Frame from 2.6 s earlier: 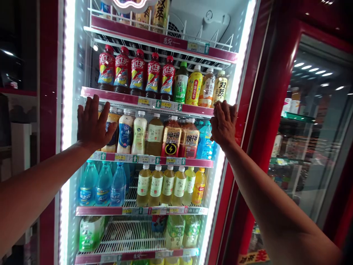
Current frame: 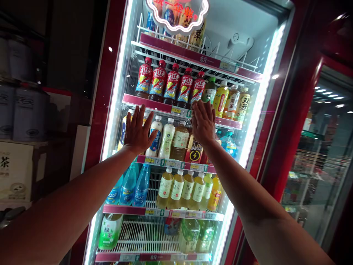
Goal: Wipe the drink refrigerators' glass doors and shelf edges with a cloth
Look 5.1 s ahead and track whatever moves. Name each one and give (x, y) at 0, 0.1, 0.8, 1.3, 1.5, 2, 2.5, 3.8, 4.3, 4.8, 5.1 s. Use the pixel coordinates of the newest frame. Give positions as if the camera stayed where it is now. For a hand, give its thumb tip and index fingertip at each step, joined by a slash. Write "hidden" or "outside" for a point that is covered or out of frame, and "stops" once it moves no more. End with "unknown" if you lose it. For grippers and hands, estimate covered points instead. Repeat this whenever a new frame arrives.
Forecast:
small wiping cloth: (201, 119) (199, 121) (189, 115) (183, 115) (181, 113) (175, 113) (169, 108) (131, 105) (131, 103) (134, 89) (136, 93)
left hand: (158, 130)/(154, 112) (157, 130)/(154, 112) (158, 130)/(145, 108) (147, 127)/(143, 111) (137, 121)/(131, 103) (134, 121)/(120, 98) (134, 120)/(120, 99) (123, 117)/(115, 98) (123, 117)/(113, 96) (123, 118)/(115, 97) (123, 117)/(119, 99)
right hand: (195, 117)/(195, 102) (192, 118)/(190, 104) (183, 113)/(181, 98) (174, 114)/(171, 100) (173, 113)/(170, 98) (166, 111)/(164, 97) (160, 107)/(159, 93) (126, 106)/(117, 91) (121, 104)/(110, 92) (131, 90)/(122, 75) (131, 95)/(121, 81)

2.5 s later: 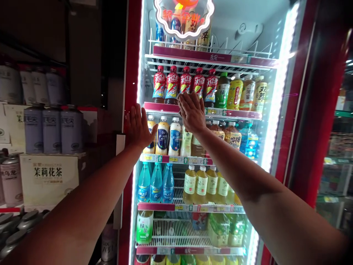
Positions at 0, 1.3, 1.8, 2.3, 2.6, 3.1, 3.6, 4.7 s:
small wiping cloth: (188, 109) (154, 112) (153, 110) (155, 97) (157, 101) (166, 106) (185, 105) (210, 110)
left hand: (158, 125)/(143, 108) (149, 123)/(139, 108) (148, 123)/(138, 107) (149, 124)/(141, 107) (149, 123)/(143, 108) (157, 124)/(151, 109) (156, 125)/(151, 108) (175, 113)/(164, 96)
right hand: (180, 110)/(177, 97) (150, 113)/(141, 102) (145, 113)/(135, 103) (153, 98)/(143, 87) (153, 103)/(143, 92) (162, 107)/(154, 97) (178, 107)/(170, 97) (203, 110)/(197, 100)

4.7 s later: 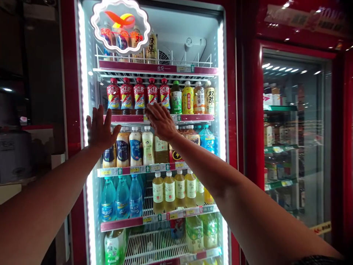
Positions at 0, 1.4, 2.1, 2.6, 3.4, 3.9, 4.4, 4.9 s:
small wiping cloth: (157, 119) (183, 116) (193, 116) (201, 118) (211, 119) (218, 116) (219, 109) (216, 109)
left hand: (120, 125)/(110, 109) (122, 127)/(111, 109) (122, 128)/(110, 110) (121, 127)/(110, 110) (123, 127)/(120, 113) (164, 124)/(163, 110) stops
right hand: (150, 119)/(143, 110) (180, 118)/(174, 107) (189, 117)/(184, 107) (196, 118)/(192, 108) (205, 119)/(200, 108) (211, 116)/(208, 105) (213, 111)/(210, 100) (210, 110)/(205, 100)

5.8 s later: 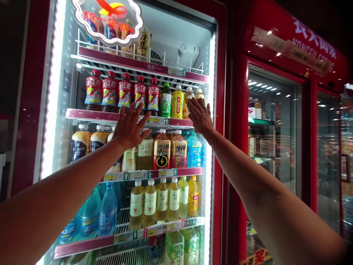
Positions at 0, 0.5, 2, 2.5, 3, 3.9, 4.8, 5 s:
small wiping cloth: (197, 113) (184, 112) (157, 108) (143, 108) (134, 107) (127, 102) (111, 107) (115, 103)
left hand: (150, 130)/(152, 111) (150, 130)/(151, 112) (140, 126)/(136, 113) (130, 123)/(132, 108) (105, 116)/(115, 110) (100, 116)/(103, 105) (95, 113)/(89, 100) (94, 113)/(90, 100)
right hand: (189, 113)/(186, 103) (179, 111)/(176, 99) (150, 108)/(145, 97) (139, 109)/(133, 96) (125, 107)/(119, 94) (118, 102)/(114, 87) (104, 106)/(101, 92) (103, 103)/(102, 90)

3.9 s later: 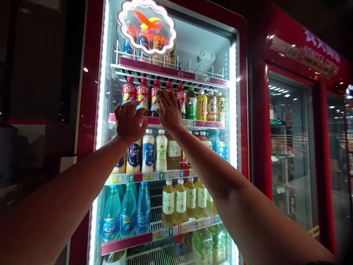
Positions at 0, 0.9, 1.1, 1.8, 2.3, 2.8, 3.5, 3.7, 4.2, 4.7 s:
small wiping cloth: (167, 106) (153, 111) (157, 108) (150, 110) (147, 105) (134, 105) (126, 102) (124, 105) (122, 98) (121, 100)
left hand: (146, 119)/(148, 110) (142, 117)/(137, 106) (141, 117)/(136, 105) (135, 121)/(131, 104) (126, 119)/(119, 101) (122, 119)/(117, 106) (115, 119)/(112, 104) (115, 119)/(108, 101) (116, 117)/(101, 95) (119, 117)/(102, 95)
right hand: (160, 107)/(156, 93) (148, 110)/(145, 97) (148, 108)/(145, 95) (142, 109)/(138, 97) (139, 107)/(136, 93) (128, 107)/(121, 94) (122, 107)/(113, 93) (118, 108)/(107, 95) (116, 102)/(104, 89) (118, 103)/(104, 92)

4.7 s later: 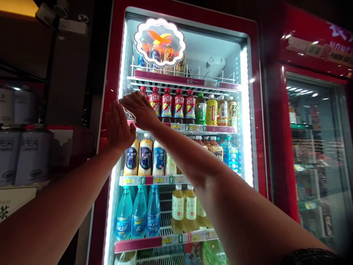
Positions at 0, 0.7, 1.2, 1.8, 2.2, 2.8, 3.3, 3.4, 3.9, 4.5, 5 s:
small wiping cloth: (136, 108) (158, 110) (176, 116) (186, 116) (194, 118) (208, 117) (212, 120) (214, 123) (225, 121) (230, 125) (240, 128)
left hand: (134, 123)/(120, 104) (140, 126)/(134, 107) (140, 125)/(132, 108) (141, 127)/(140, 112) (159, 120)/(148, 107) (176, 126)/(173, 111) stops
right hand: (133, 111)/(122, 101) (154, 111)/(148, 101) (170, 116)/(163, 107) (181, 118)/(176, 108) (188, 120)/(184, 109) (201, 119)/(198, 107) (207, 122)/(203, 110) (209, 125)/(204, 113) (218, 123)/(213, 112) (225, 127)/(220, 116) (233, 128)/(228, 117)

